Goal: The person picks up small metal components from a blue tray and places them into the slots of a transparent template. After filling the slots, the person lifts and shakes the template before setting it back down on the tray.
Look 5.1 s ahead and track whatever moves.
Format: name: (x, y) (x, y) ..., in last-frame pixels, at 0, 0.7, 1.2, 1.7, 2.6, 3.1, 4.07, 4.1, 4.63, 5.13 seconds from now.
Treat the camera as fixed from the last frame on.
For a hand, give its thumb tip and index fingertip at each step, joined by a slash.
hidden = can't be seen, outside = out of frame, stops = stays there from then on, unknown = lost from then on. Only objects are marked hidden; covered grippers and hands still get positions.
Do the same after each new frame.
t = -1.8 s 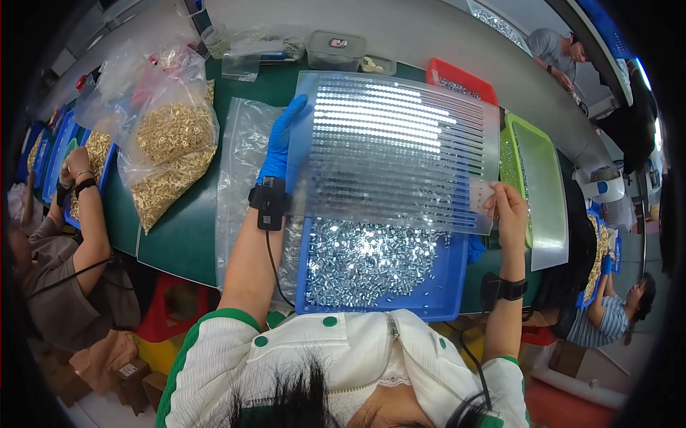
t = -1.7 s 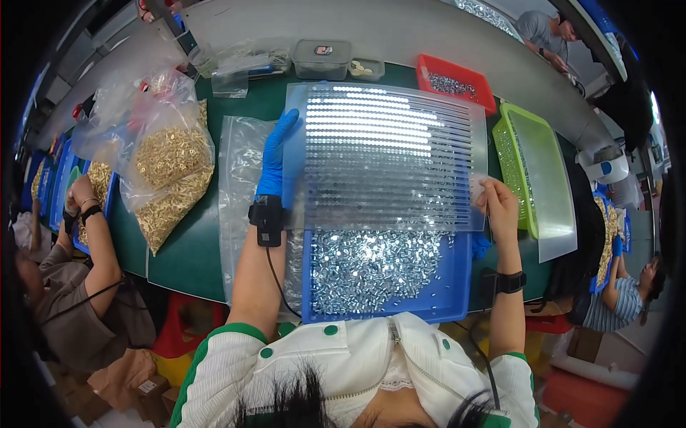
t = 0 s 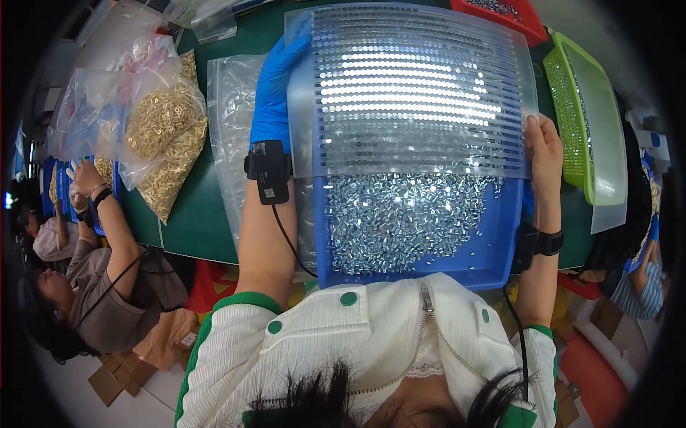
transparent slotted template: (413, 91) (408, 93) (411, 91) (408, 86) (411, 90) (411, 88) (414, 92) (414, 93) (425, 98) (426, 96)
right hand: (532, 116)/(525, 119) (531, 118)/(522, 124) (531, 118)/(524, 123) (536, 117)/(529, 120) (535, 117)/(528, 120) (534, 120)/(527, 124) (532, 124)/(525, 127) (532, 124)/(525, 128) (550, 135)/(543, 133) (550, 128)/(542, 126)

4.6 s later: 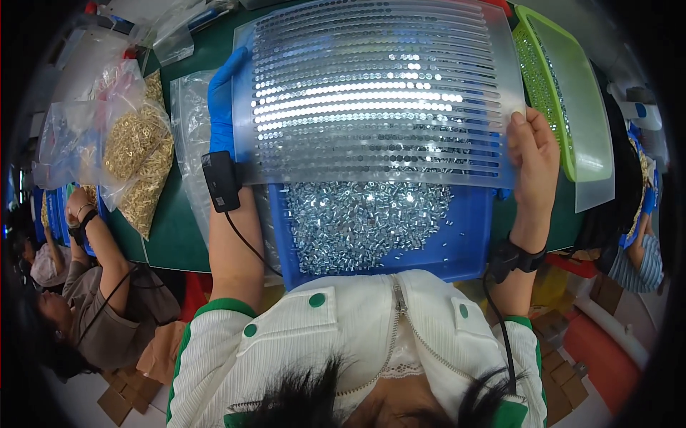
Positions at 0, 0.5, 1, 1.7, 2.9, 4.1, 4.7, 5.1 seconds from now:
transparent slotted template: (377, 91) (377, 88) (377, 88) (377, 88) (363, 88) (361, 85) (357, 81) (352, 89)
left hand: (235, 57)/(258, 45) (240, 57)/(264, 42) (241, 57)/(263, 43) (241, 56)/(266, 38) (247, 45)/(261, 27) (244, 46)/(261, 15) (236, 53)/(257, 14) (236, 55)/(258, 30)

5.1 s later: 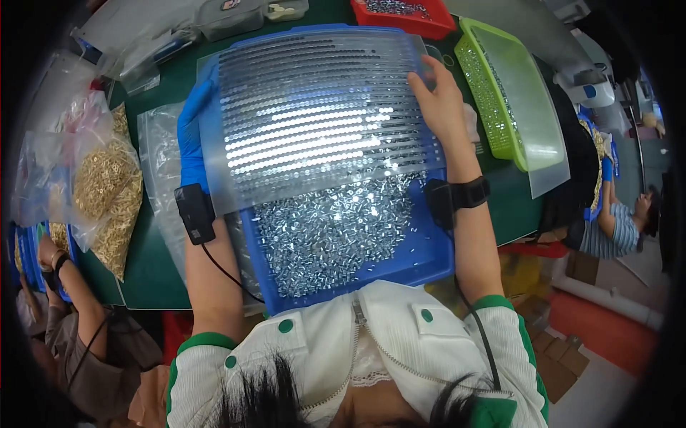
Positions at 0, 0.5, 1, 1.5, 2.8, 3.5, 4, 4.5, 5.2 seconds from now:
transparent slotted template: (319, 114) (332, 110) (336, 115) (335, 121) (335, 122) (332, 118) (335, 115) (331, 112) (318, 112)
left hand: (211, 83)/(231, 58) (215, 82)/(230, 60) (206, 87)/(232, 73) (205, 85)/(226, 69) (211, 84)/(230, 63) (216, 80)/(231, 53) (219, 82)/(235, 57) (220, 77)/(233, 47) (220, 74)/(239, 41)
right hand: (410, 75)/(426, 56) (430, 73)/(436, 63) (470, 83)/(463, 72) (470, 89)/(462, 78) (369, 136)/(354, 117) (347, 145)/(329, 129) (344, 139)/(328, 116) (324, 153)/(305, 134) (308, 160)/(293, 144)

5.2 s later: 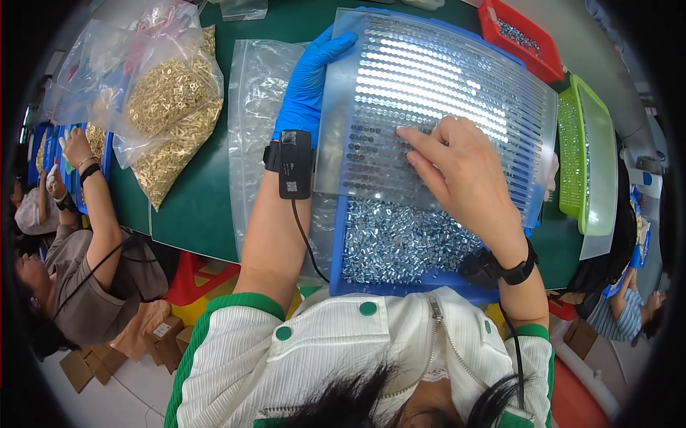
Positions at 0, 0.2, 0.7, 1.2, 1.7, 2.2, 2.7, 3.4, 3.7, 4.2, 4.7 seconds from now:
transparent slotted template: (442, 112) (442, 113) (444, 109) (445, 112) (446, 110) (444, 115) (457, 129) (475, 155) (476, 157) (477, 164) (476, 164)
left hand: (358, 33)/(375, 8) (358, 35)/(374, 10) (350, 37)/(365, 19) (352, 37)/(366, 19) (355, 37)/(367, 18) (352, 36)/(366, 18) (344, 38)/(355, 27) (348, 49)/(353, 37) (346, 58)/(343, 40) (339, 58)/(350, 43) (337, 58)/(346, 48)
right hand: (422, 156)/(412, 135) (422, 156)/(414, 135) (427, 147)/(419, 125) (423, 129)/(428, 125) (409, 110)/(414, 103) (570, 92)/(571, 82) (580, 160)/(561, 159) (593, 190)/(565, 205) (593, 194)/(566, 208) (596, 204)/(567, 217) (598, 199)/(569, 214)

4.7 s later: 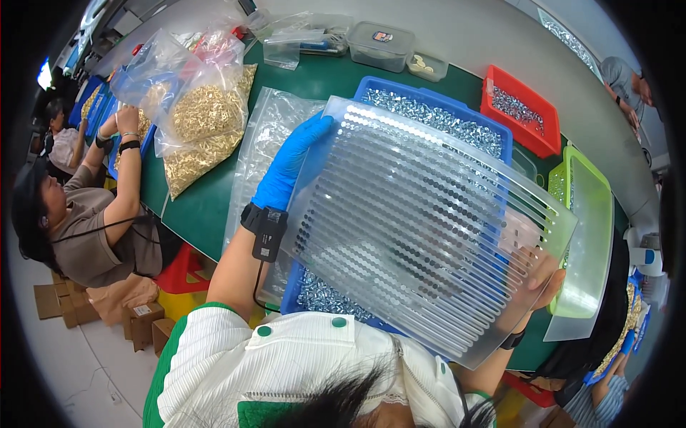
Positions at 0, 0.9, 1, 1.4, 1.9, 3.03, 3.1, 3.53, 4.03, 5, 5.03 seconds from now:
transparent slotted template: (424, 225) (427, 224) (427, 222) (425, 218) (421, 215) (410, 205) (410, 204) (409, 204) (405, 198) (413, 207) (412, 207)
left hand: (327, 119)/(343, 111) (327, 118)/(340, 111) (325, 117)/(339, 109) (321, 111)/(340, 98) (315, 108)/(336, 97) (324, 121)/(336, 100) (326, 121)/(338, 100) (320, 119)/(339, 101) (324, 119)/(341, 99) (321, 118)/(336, 101) (320, 118)/(336, 101)
right hand: (566, 272)/(532, 288) (561, 270)/(534, 274) (561, 267)/(534, 272) (561, 261)/(535, 271) (556, 247)/(533, 263) (532, 222)/(520, 237) (528, 223)/(517, 237) (443, 188)/(447, 183) (412, 171)/(416, 167) (537, 214)/(526, 207) (535, 215)/(522, 210)

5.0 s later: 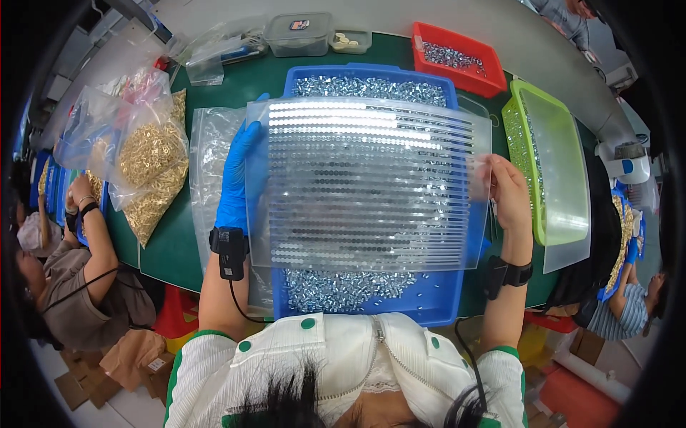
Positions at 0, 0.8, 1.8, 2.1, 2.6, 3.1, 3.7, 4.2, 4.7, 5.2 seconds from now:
transparent slotted template: (370, 182) (384, 198) (379, 190) (374, 188) (370, 187) (358, 179) stops
left hand: (254, 122)/(267, 101) (241, 118)/(270, 106) (229, 114)/(262, 97) (232, 114)/(261, 98) (246, 117)/(264, 101) (252, 123)/(267, 99) stops
right hand: (497, 156)/(483, 154) (523, 197)/(499, 189) (515, 192)/(496, 184) (508, 185)/(490, 179) (499, 180)/(483, 179) (444, 147)/(450, 139) (337, 139)/(340, 133) (361, 133)/(363, 129) (359, 125)/(360, 122) (481, 30)/(471, 34)

